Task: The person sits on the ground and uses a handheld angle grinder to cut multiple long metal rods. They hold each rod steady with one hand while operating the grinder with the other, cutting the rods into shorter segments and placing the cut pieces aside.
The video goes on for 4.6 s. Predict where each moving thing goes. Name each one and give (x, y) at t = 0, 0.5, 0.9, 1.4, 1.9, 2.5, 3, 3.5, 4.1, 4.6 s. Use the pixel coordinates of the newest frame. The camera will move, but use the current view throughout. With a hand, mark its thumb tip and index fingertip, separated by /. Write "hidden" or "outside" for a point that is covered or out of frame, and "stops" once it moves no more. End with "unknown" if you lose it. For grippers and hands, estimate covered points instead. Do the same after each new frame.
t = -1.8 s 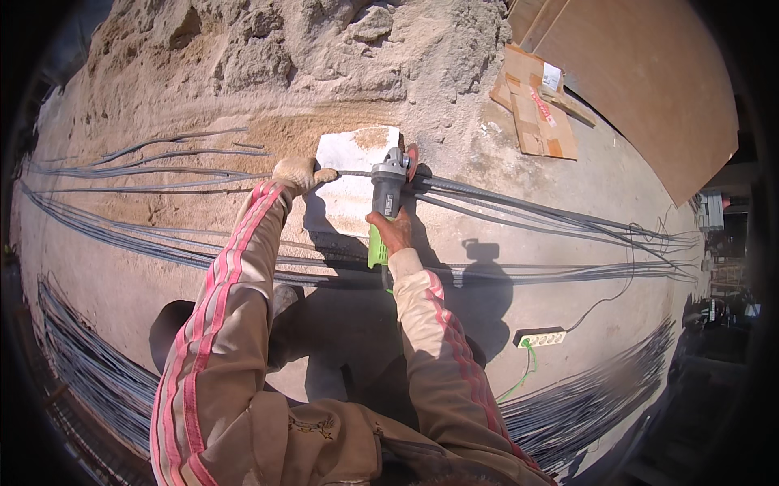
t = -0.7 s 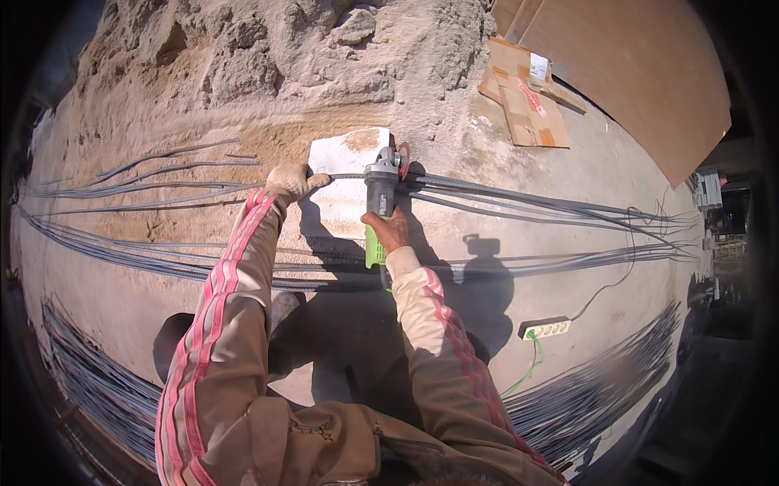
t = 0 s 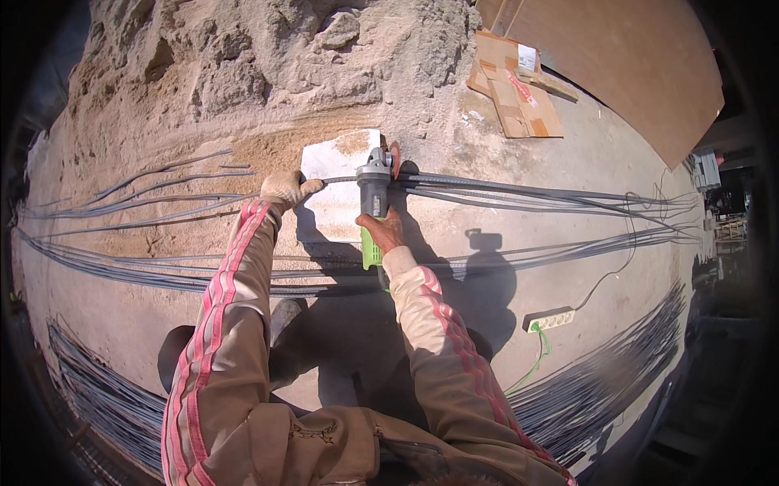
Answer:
green and grey angle grinder: (374, 199) (372, 198) (374, 198) (375, 197) (373, 196) (375, 196) (376, 195) (385, 196) (506, 233) (552, 269)
long ribbed steel rod: (329, 180) (327, 181) (328, 180) (328, 181) (327, 180) (330, 179) (329, 179) (334, 178) (295, 139) (290, 145)
long ribbed steel rod: hidden hidden hidden hidden hidden hidden hidden hidden (328, 264) (357, 271)
left hand: (323, 184)/(298, 185) (323, 184)/(298, 188) (323, 185)/(298, 188) (323, 184)/(298, 190) (322, 183)/(297, 188) (323, 183)/(299, 189) (323, 183)/(298, 189) (326, 184)/(302, 186) (296, 133)/(280, 128) (331, 240)/(323, 238)
right hand: (358, 218)/(386, 209) (358, 218)/(387, 207) (358, 217)/(386, 208) (358, 216)/(379, 208) (358, 216)/(383, 205) (359, 215)/(382, 205) (359, 214)/(381, 205) (364, 212)/(378, 204) (489, 247)/(489, 241) (536, 272)/(527, 265)

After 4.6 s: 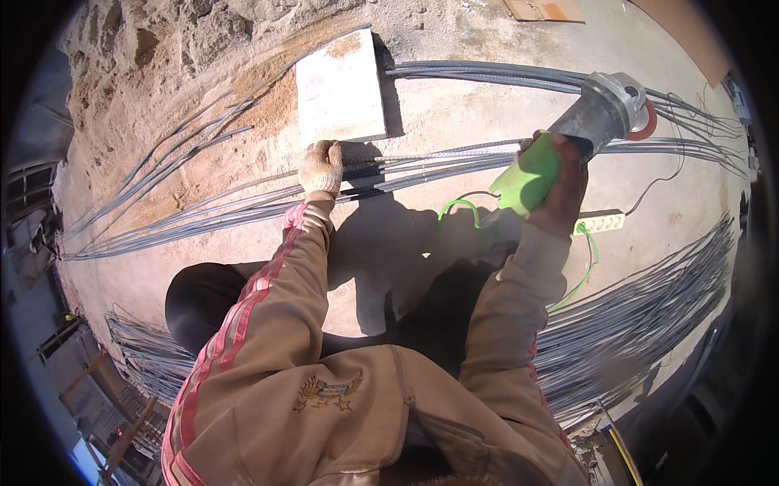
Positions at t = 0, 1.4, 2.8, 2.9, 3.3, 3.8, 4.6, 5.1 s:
green and grey angle grinder: (578, 134) (557, 116) (397, 108) (407, 105) (418, 97) (439, 100) (408, 90) (377, 94)
long ribbed steel rod: (355, 163) (346, 106) (352, 85) (350, 86) (353, 89) (320, 96) (309, 57) (318, 64)
left hand: (340, 144)/(334, 146) (339, 110)/(328, 105) (351, 95)/(338, 89) (355, 97)/(341, 92) (349, 85)/(337, 81) (309, 108)/(296, 109) (310, 81)/(304, 85) (310, 76)/(303, 80)
right hand: (556, 136)/(547, 132) (516, 133)/(527, 127) (376, 125)/(396, 118) (383, 120)/(403, 113) (387, 113)/(409, 102) (402, 115)/(425, 104) (380, 111)/(405, 98) (352, 114)/(396, 100)

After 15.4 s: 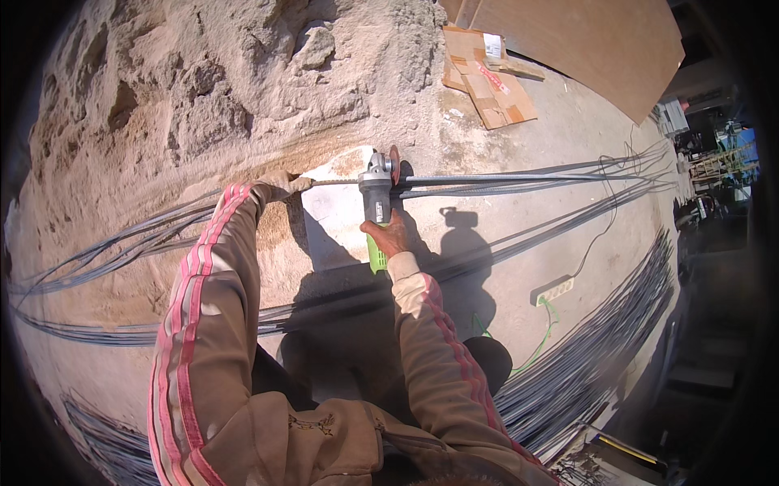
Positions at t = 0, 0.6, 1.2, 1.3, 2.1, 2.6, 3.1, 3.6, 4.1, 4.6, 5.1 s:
left hand: (310, 183)/(295, 184) (309, 184)/(293, 187) (309, 184)/(293, 188) (309, 183)/(293, 189) (307, 187)/(290, 191) (306, 186)/(287, 198) stops
right hand: (360, 224)/(389, 211) (358, 225)/(384, 210) (361, 221)/(373, 212) (361, 221)/(374, 212) (359, 221)/(371, 209) stops

